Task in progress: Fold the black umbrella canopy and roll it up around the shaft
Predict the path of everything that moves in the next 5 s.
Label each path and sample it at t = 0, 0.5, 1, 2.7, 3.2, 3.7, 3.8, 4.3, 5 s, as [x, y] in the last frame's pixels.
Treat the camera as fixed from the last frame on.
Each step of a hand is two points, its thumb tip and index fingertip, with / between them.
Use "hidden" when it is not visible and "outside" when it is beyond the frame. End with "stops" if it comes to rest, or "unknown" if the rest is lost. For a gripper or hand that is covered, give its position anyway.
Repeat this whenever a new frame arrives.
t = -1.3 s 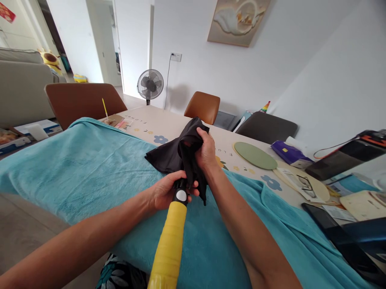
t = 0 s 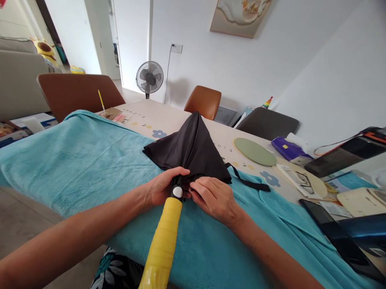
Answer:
left hand: [188, 173]/[188, 179] [188, 173]/[188, 180] [187, 169]/[185, 177] [198, 180]/[195, 185] [192, 187]/[188, 189] [189, 182]/[186, 182] [189, 182]/[186, 181] [188, 183]/[185, 184] [190, 185]/[185, 184]
right hand: [193, 191]/[189, 187] [189, 191]/[186, 190] [189, 180]/[184, 183] unknown

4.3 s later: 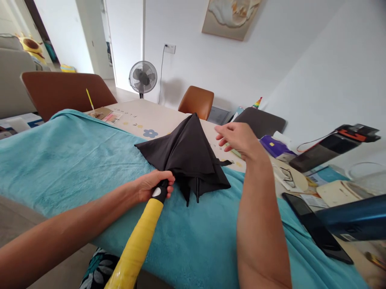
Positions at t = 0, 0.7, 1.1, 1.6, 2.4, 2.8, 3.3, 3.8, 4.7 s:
left hand: [175, 179]/[172, 180] [176, 181]/[171, 180] [178, 180]/[171, 180] [176, 180]/[172, 180] [175, 178]/[171, 179] [175, 178]/[171, 180] [176, 179]/[172, 180] [176, 178]/[172, 179] [176, 179]/[179, 185]
right hand: [216, 127]/[218, 135] [206, 130]/[204, 131] [157, 122]/[157, 122] [192, 137]/[192, 139] [193, 139]/[196, 130] [211, 178]/[212, 181] [220, 167]/[218, 162] [199, 186]/[201, 201] [174, 180]/[180, 186]

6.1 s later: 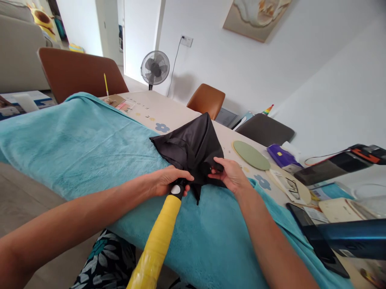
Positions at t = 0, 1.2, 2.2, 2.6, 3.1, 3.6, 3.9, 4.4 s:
left hand: [195, 179]/[187, 177] [189, 172]/[187, 174] [188, 165]/[184, 169] [188, 167]/[185, 170] [189, 166]/[185, 169] [189, 167]/[187, 172] [190, 170]/[191, 174] [190, 172]/[194, 176]
right hand: [215, 157]/[216, 158] [188, 133]/[185, 134] [214, 164]/[214, 167] [234, 143]/[230, 142] [199, 184]/[207, 190] [189, 191]/[199, 200] [190, 176]/[195, 187] [186, 179]/[193, 184]

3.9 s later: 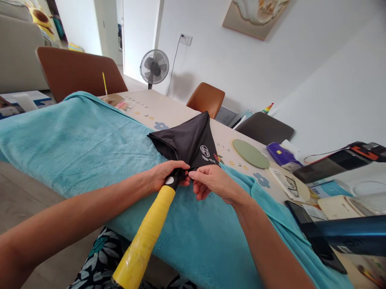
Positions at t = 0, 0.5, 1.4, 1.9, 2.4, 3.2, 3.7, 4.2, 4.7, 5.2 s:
black umbrella with yellow handle: [187, 150] [187, 151] [185, 151] [186, 152] [186, 150] [187, 152] [188, 146] [208, 162] [222, 174] [218, 167]
left hand: [188, 168]/[189, 172] [189, 170]/[192, 173] [189, 169]/[185, 171] [188, 171]/[189, 172] [189, 167]/[187, 168] [193, 168]/[187, 172] [186, 161]/[181, 164] [209, 183]/[210, 184] [226, 196]/[225, 204] [220, 189]/[217, 190]
right hand: [188, 173]/[193, 185] [184, 177]/[191, 182] [213, 167]/[218, 171] [236, 146]/[239, 143] [211, 112]/[210, 116] [166, 128]/[170, 132] [203, 149]/[195, 166] [216, 155]/[202, 159] [214, 165]/[215, 168] [236, 158]/[228, 168]

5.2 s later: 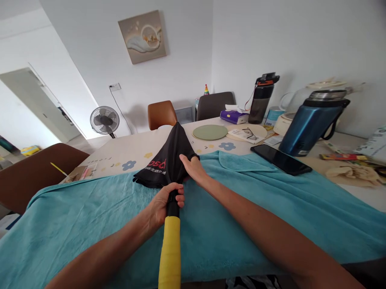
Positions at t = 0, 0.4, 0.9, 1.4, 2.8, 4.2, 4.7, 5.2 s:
black umbrella with yellow handle: [174, 169] [171, 165] [169, 166] [168, 166] [170, 166] [165, 166] [157, 160] [157, 162]
left hand: [183, 185]/[181, 187] [176, 177]/[179, 181] [177, 183]/[176, 186] [176, 181]/[173, 186] [175, 181]/[174, 186] [171, 177]/[172, 178] [155, 166]/[160, 166] [161, 167]/[167, 169]
right hand: [183, 153]/[186, 162] [189, 143]/[196, 148] [197, 138]/[199, 150] [204, 135]/[206, 148] [193, 151]/[194, 158] [153, 153]/[154, 151] [177, 150]/[170, 158] unknown

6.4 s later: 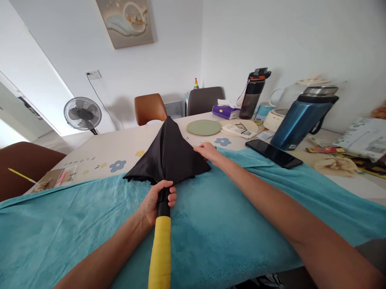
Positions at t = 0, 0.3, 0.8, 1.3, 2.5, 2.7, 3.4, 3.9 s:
right hand: [194, 148]/[198, 151] [188, 148]/[190, 150] [183, 144]/[182, 144] [167, 143]/[159, 145] [192, 150]/[197, 151] [189, 138]/[191, 140] [183, 130]/[181, 129] [160, 151]/[160, 153]

